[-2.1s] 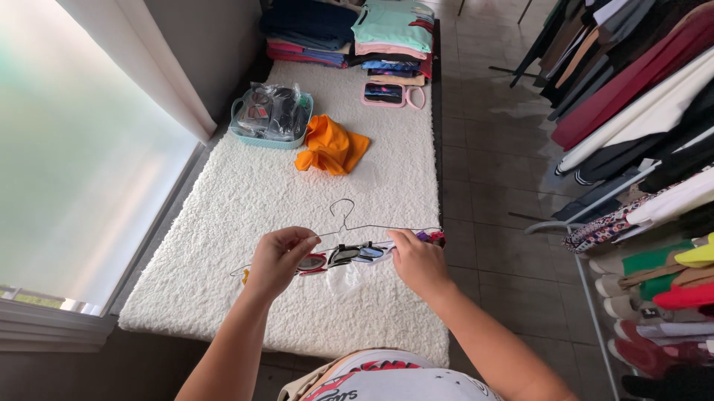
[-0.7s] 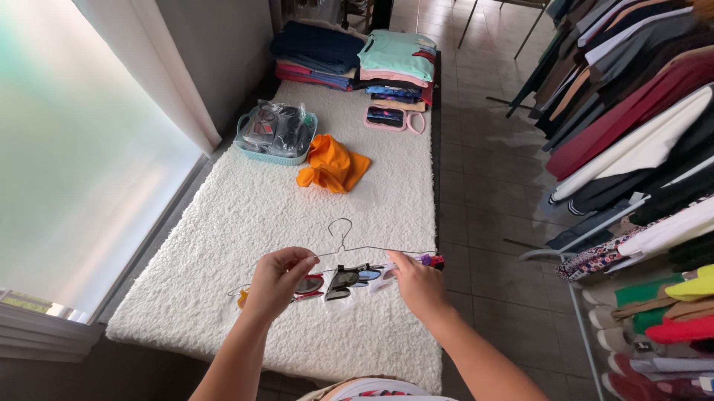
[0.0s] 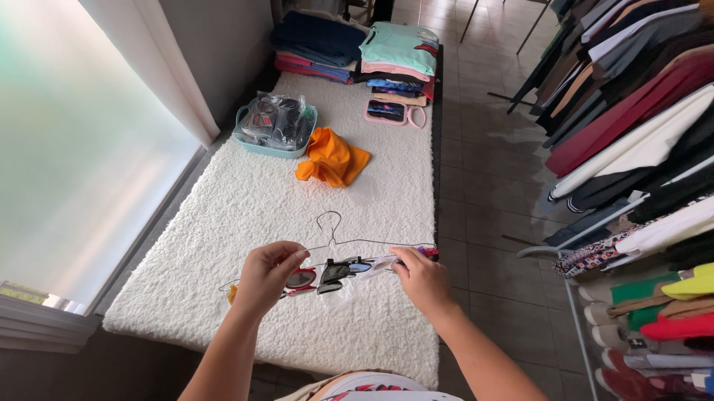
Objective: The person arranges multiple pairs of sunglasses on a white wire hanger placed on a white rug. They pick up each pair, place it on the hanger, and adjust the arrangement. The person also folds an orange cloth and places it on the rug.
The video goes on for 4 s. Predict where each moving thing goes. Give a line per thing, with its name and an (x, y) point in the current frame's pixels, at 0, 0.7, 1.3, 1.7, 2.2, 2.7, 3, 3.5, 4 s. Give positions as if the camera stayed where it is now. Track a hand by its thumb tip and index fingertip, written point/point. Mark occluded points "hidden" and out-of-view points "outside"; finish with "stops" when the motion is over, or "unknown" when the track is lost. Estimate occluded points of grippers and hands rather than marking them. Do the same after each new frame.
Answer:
wire hanger with sunglasses: (336, 271) (334, 272) (304, 315) (309, 385) outside (225, 295) (205, 264) (188, 230) (178, 215)
orange cloth: (331, 159) (331, 159) (331, 159) (331, 159) (331, 159) (331, 159) (331, 159) (331, 159) (339, 176)
left hand: (305, 253)/(308, 255) (303, 256)/(305, 261) (263, 310)/(267, 313) outside outside (170, 309)/(174, 308) (150, 269)/(153, 272) (141, 241)/(144, 245) (126, 225)/(128, 228)
right hand: (394, 267)/(390, 250) (361, 299)/(361, 294) (390, 351)/(385, 349) (417, 361)/(411, 357) (416, 320)/(411, 316) (367, 266)/(367, 249) (345, 235)/(350, 213) (318, 198)/(324, 180) (344, 211)/(353, 201)

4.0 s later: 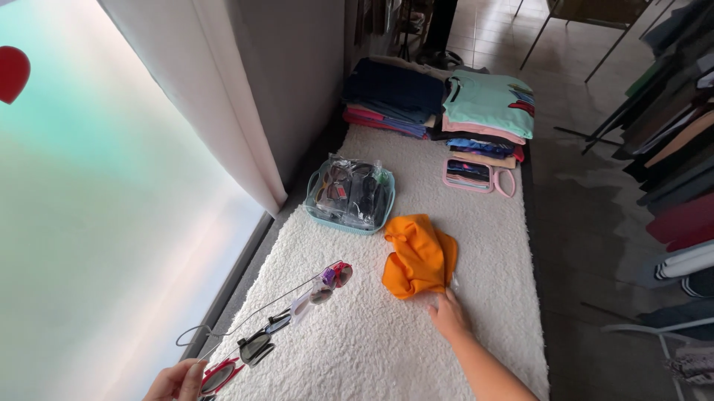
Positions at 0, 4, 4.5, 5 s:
wire hanger with sunglasses: (259, 343) (456, 223) (444, 230) (450, 216)
orange cloth: (419, 257) (389, 331) stops
left hand: (203, 364)/(205, 365) (455, 180)/(454, 181) (440, 187)/(439, 188) (435, 221)/(436, 221)

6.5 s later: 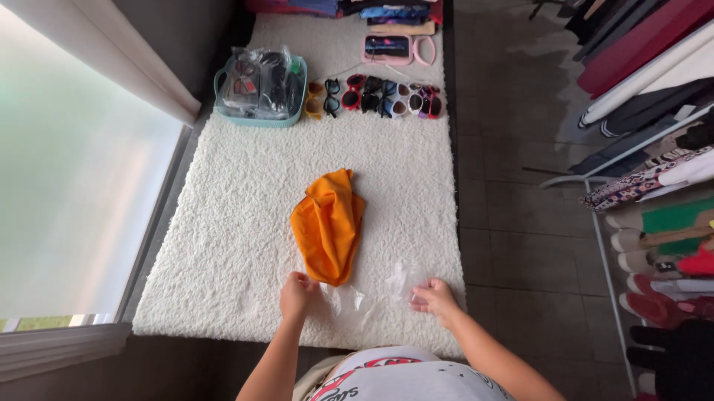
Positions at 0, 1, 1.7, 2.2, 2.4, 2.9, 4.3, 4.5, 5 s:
clear plastic bag: (340, 303) (324, 303) (375, 309) (368, 306) (369, 305) (377, 311) (392, 278) (387, 277) (387, 297)
clear plastic bag: (403, 284) (416, 276) (387, 304) (372, 306) (372, 305) (378, 311) (393, 279) (388, 277) (389, 297)
left hand: (318, 283)/(307, 279) (308, 295)/(308, 293) (373, 278)/(372, 279) (377, 279)/(361, 254) (368, 270)/(367, 263) (373, 271)/(375, 271) (373, 283)/(382, 282) (366, 278)/(377, 278) (357, 285)/(376, 279)
right hand: (412, 289)/(418, 287) (424, 265)/(421, 266) (397, 276)/(384, 284) (393, 279)/(390, 273) (390, 276)/(388, 276) (392, 271)/(387, 271) (403, 267)/(394, 268) (400, 273)/(393, 269) (402, 283)/(395, 277)

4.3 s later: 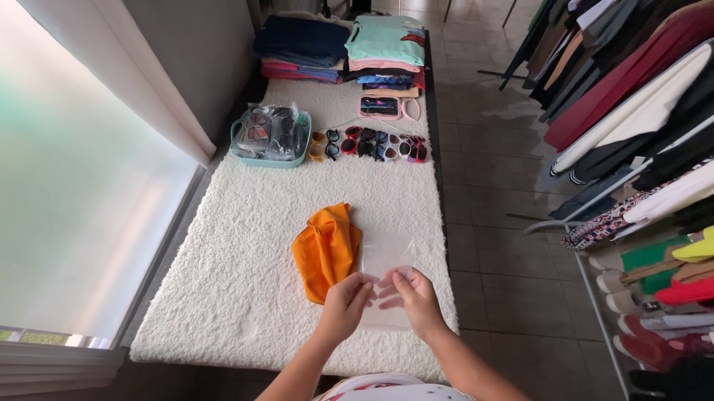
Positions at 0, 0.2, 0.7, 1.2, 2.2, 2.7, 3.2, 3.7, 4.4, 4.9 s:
clear plastic bag: (385, 283) (381, 281) (381, 300) (382, 305) (387, 304) (385, 295) (382, 292) (374, 284) (297, 228) hidden
clear plastic bag: (386, 283) (382, 281) (382, 300) (383, 305) (387, 304) (385, 295) (382, 292) (374, 284) (297, 228) hidden
left hand: (368, 285)/(376, 286) (362, 281)/(371, 281) (354, 289)/(370, 283) (351, 291)/(370, 289) (358, 299)/(381, 297) (357, 301)/(384, 287) (375, 294)/(375, 299) (367, 285)/(363, 286) (290, 224)/(274, 229) (273, 171)/(282, 179)
right hand: (394, 273)/(386, 276) (392, 278)/(386, 276) (394, 288)/(387, 283) (408, 282)/(395, 263) (400, 295)/(394, 290) (393, 287)/(388, 277) (392, 288)/(391, 270) (383, 287)/(383, 285) (396, 251)/(395, 256) (401, 242)/(396, 264)

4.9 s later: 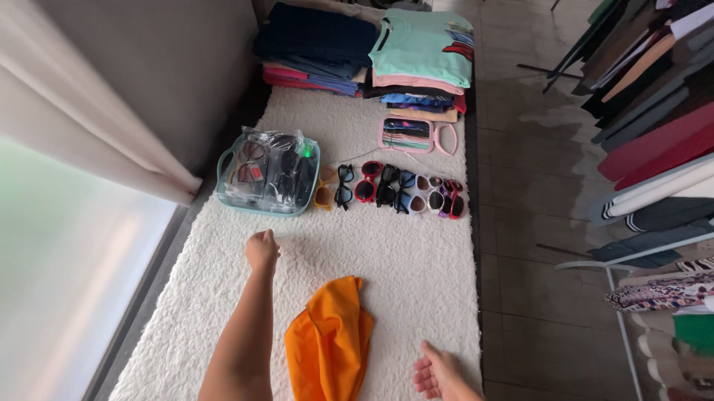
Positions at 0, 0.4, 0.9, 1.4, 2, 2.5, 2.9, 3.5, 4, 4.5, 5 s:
orange cloth: (329, 340) (329, 340) (329, 340) (329, 340) (329, 340) (329, 340) (328, 333) outside outside outside outside
left hand: (267, 234)/(278, 242) (270, 208)/(273, 216) (272, 212)/(273, 213) (276, 207)/(275, 208) (282, 208)/(262, 204) (272, 223)/(261, 222) (294, 299)/(296, 291) outside outside outside outside
right hand: (424, 341)/(415, 369) (431, 334)/(414, 368) (432, 333)/(415, 369) (431, 337)/(417, 372) (429, 335)/(416, 371) (434, 332)/(416, 369) (438, 333)/(413, 369) outside outside outside outside

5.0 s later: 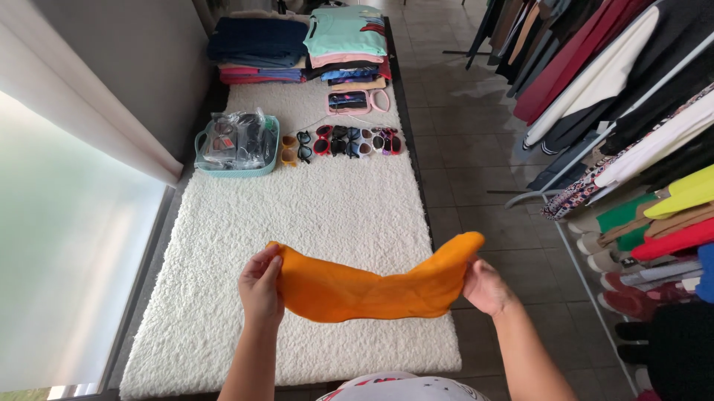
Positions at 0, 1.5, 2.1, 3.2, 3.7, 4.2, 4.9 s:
orange cloth: (374, 295) (359, 272) (360, 306) (359, 304) (356, 298) stops
left hand: (279, 257)/(274, 248) (264, 298)/(257, 284) (274, 351)/(269, 346) (281, 284)/(280, 286) (326, 288)/(316, 263) (313, 314)/(296, 285) (285, 327)/(267, 307)
right hand: (473, 259)/(460, 249) (448, 277)/(452, 257) (447, 330)/(453, 321) (433, 271)/(433, 268) (395, 281)/(398, 257) (403, 308)/(415, 276) (420, 322)/(435, 298)

